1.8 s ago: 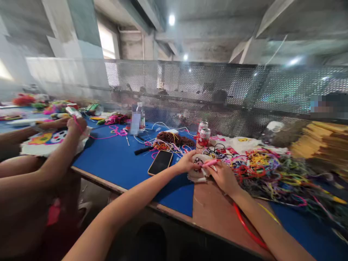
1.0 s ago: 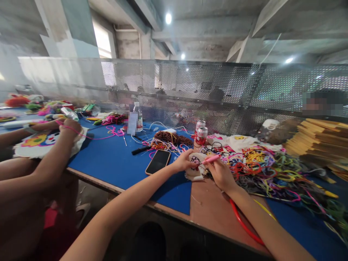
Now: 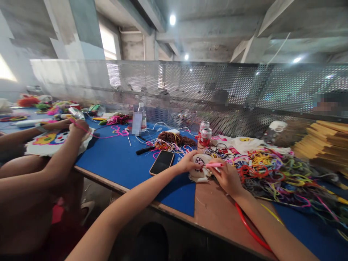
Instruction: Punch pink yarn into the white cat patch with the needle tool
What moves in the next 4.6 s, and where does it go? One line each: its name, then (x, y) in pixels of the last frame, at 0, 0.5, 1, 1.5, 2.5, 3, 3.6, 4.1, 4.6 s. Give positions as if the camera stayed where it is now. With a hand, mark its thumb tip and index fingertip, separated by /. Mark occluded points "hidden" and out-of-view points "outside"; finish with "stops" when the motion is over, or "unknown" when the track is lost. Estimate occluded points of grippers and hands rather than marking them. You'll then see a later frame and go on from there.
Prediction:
pink punch needle tool: (213, 165) (213, 165) (210, 168) (211, 166) (211, 166) (210, 166) (211, 169) (211, 168) (211, 174)
right hand: (209, 167)/(207, 165) (208, 167)/(208, 165) (204, 168)/(205, 168) (205, 166)/(205, 168) (204, 166)/(205, 169) (204, 166)/(205, 167) (205, 167)/(202, 168) stops

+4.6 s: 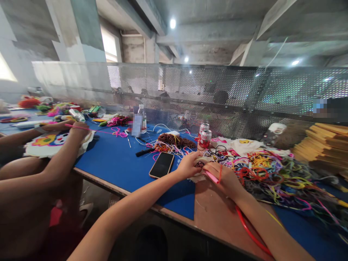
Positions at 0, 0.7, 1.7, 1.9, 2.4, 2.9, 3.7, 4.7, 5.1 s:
pink punch needle tool: (211, 176) (213, 177) (208, 166) (209, 166) (213, 163) (216, 162) (215, 164) (207, 173) (206, 171)
left hand: (202, 169)/(204, 159) (200, 165)/(205, 161) (205, 173)/(201, 164) (205, 173)/(202, 164) (206, 173)/(203, 163) (204, 172)/(201, 162) (201, 156)/(200, 163) stops
right hand: (206, 173)/(201, 169) (211, 172)/(200, 167) (204, 170)/(204, 170) (204, 169)/(204, 169) (207, 166)/(206, 168) (210, 165)/(208, 166) (209, 167)/(207, 167) (204, 171)/(200, 171) (202, 171)/(201, 172)

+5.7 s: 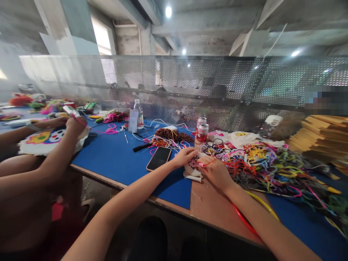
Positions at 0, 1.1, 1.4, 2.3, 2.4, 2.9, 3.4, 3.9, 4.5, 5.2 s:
pink punch needle tool: (202, 165) (207, 157) (208, 157) (214, 153) (214, 153) (213, 154) (206, 160) (212, 156) (213, 157) (209, 157)
right hand: (199, 164)/(197, 164) (202, 162)/(201, 160) (203, 161)/(202, 160) (206, 157)/(206, 158) (206, 157)/(206, 158) (206, 158)/(206, 157) (201, 161)/(200, 163) (205, 159)/(205, 159) (206, 160)/(205, 160) (203, 160)/(203, 161)

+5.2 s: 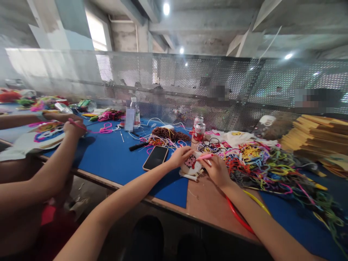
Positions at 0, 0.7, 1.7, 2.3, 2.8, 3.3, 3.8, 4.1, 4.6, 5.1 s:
pink punch needle tool: (205, 157) (209, 153) (211, 155) (203, 156) (213, 155) (212, 154) (213, 157) (214, 159) (214, 158) (212, 160)

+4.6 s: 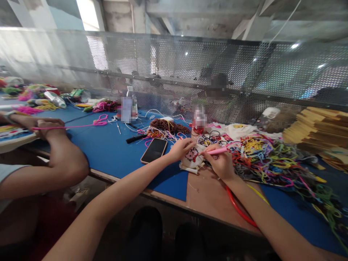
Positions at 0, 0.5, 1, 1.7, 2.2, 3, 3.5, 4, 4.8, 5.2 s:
pink punch needle tool: (216, 152) (213, 153) (206, 156) (217, 153) (217, 155) (205, 156) (212, 152) (221, 150) (226, 149) (228, 148)
right hand: (202, 152)/(206, 156) (200, 154)/(204, 158) (194, 155)/(202, 160) (202, 152)/(207, 157) (202, 154)/(207, 158) (194, 156)/(198, 159) (199, 153)/(203, 157) (207, 148)/(210, 154) (211, 146)/(214, 151) (213, 144)/(216, 149)

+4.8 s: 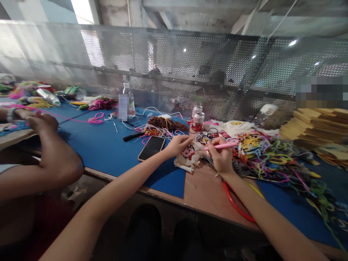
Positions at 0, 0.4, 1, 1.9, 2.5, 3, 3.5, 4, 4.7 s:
pink punch needle tool: (223, 146) (225, 145) (221, 146) (215, 147) (208, 146) (201, 140) (195, 135) stops
white cat patch in embroidery hoop: (188, 157) (188, 156) (184, 167) stops
scissors with red and yellow handles: (226, 186) (226, 186) (226, 186) (226, 186) (226, 186) (226, 186) (239, 189) (274, 206) (230, 195)
left hand: (194, 139)/(186, 146) (195, 138)/(186, 146) (198, 146)/(197, 155) (194, 151)/(197, 155) (198, 156)/(202, 156) (203, 152)/(200, 152) (200, 147)/(196, 146) stops
right hand: (208, 143)/(211, 148) (211, 141)/(213, 146) (208, 144)/(213, 154) (203, 147)/(207, 156) (195, 149)/(201, 153) (220, 170)/(212, 159) (246, 190)/(242, 192) (268, 215)/(264, 204) (228, 202)/(230, 195)

